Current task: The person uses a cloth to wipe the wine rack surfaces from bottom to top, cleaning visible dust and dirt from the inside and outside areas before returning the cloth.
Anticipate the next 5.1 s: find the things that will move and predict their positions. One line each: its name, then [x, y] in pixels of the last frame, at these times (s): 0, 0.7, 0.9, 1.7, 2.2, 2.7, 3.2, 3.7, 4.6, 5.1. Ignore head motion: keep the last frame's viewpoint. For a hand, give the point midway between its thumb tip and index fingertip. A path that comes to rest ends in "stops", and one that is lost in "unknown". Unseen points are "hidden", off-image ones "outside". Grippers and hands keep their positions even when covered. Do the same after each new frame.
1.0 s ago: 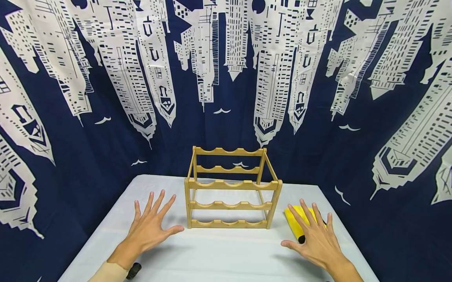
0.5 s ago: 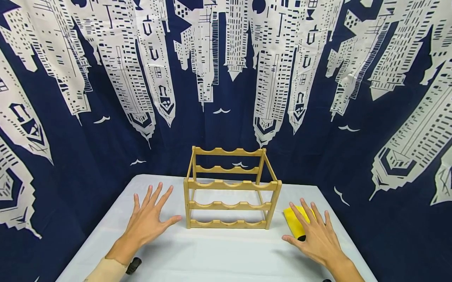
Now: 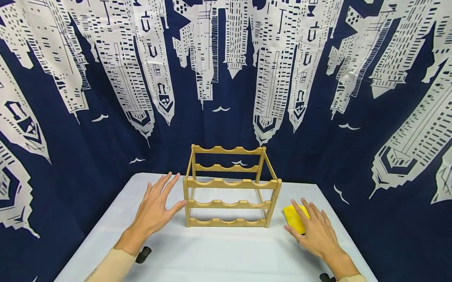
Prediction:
yellow cloth with black edge: [299, 219] [299, 219] [299, 219] [299, 220] [298, 226] [286, 229] [246, 225] [219, 224] [208, 225] [221, 222]
left hand: [188, 188] [196, 180] [195, 180] [197, 184] stops
right hand: [292, 214] [294, 213] [296, 213] [304, 220] [306, 223] [290, 226] [254, 227] [226, 225] [200, 228] [216, 229]

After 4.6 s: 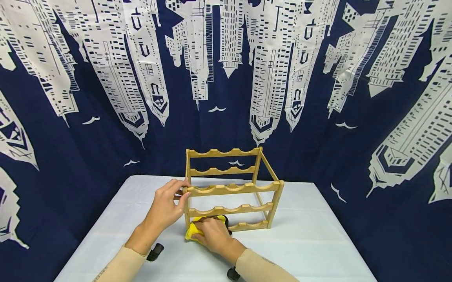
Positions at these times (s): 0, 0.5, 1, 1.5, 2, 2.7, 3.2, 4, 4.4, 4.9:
yellow cloth with black edge: [205, 229] [219, 225] [243, 223] [254, 221] [254, 223] [231, 224] [202, 229] [210, 227] [212, 226] [231, 205]
right hand: [197, 231] [214, 232] [238, 228] [257, 226] [256, 229] [225, 231] [201, 226] [208, 232] [215, 224] [225, 206]

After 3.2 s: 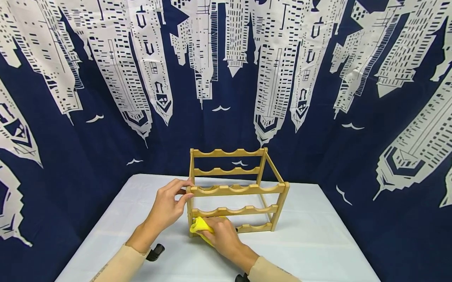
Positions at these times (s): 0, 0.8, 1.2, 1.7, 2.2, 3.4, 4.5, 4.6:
yellow cloth with black edge: [206, 230] [213, 227] [215, 227] [235, 206] [211, 210] [216, 210] [244, 211] [246, 211]
right hand: [204, 226] [211, 233] [218, 225] [229, 207] [211, 205] [211, 215] [243, 213] [246, 213]

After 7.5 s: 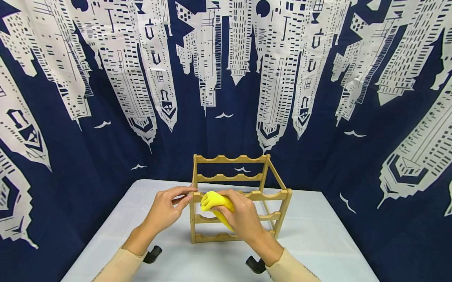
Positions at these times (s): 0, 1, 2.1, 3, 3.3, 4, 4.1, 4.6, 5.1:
yellow cloth with black edge: [218, 206] [214, 197] [226, 198] [277, 189] [272, 190] [231, 195] [220, 197] [226, 191] [274, 173]
right hand: [220, 202] [213, 193] [228, 198] [277, 196] [267, 196] [222, 197] [214, 198] [224, 187] [276, 165]

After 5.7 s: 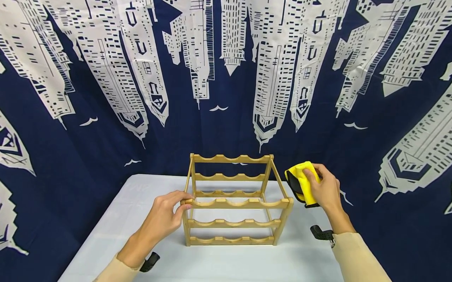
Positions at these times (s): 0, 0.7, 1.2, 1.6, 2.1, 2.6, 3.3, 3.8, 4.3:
yellow cloth with black edge: [303, 183] [268, 207] [240, 200] [230, 201] [239, 201] [245, 198] [226, 186] [242, 187] [247, 181]
right hand: [311, 168] [266, 196] [236, 194] [228, 202] [239, 202] [249, 198] [233, 186] [246, 187] [252, 181]

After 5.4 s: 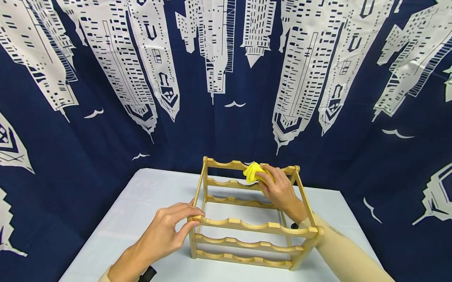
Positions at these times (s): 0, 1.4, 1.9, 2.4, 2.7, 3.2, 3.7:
wooden wine rack: [252, 215] [252, 217] [252, 217] [251, 216] [248, 214] [231, 205] [229, 206]
yellow cloth with black edge: [257, 174] [273, 197] [287, 209] [298, 220] [308, 224] [295, 232] [282, 248]
left hand: [207, 219] [211, 218] [263, 233] [310, 234] [305, 230] [265, 219] [267, 220]
right hand: [265, 175] [279, 193] [294, 204] [308, 217] [317, 217] [303, 224] [287, 235]

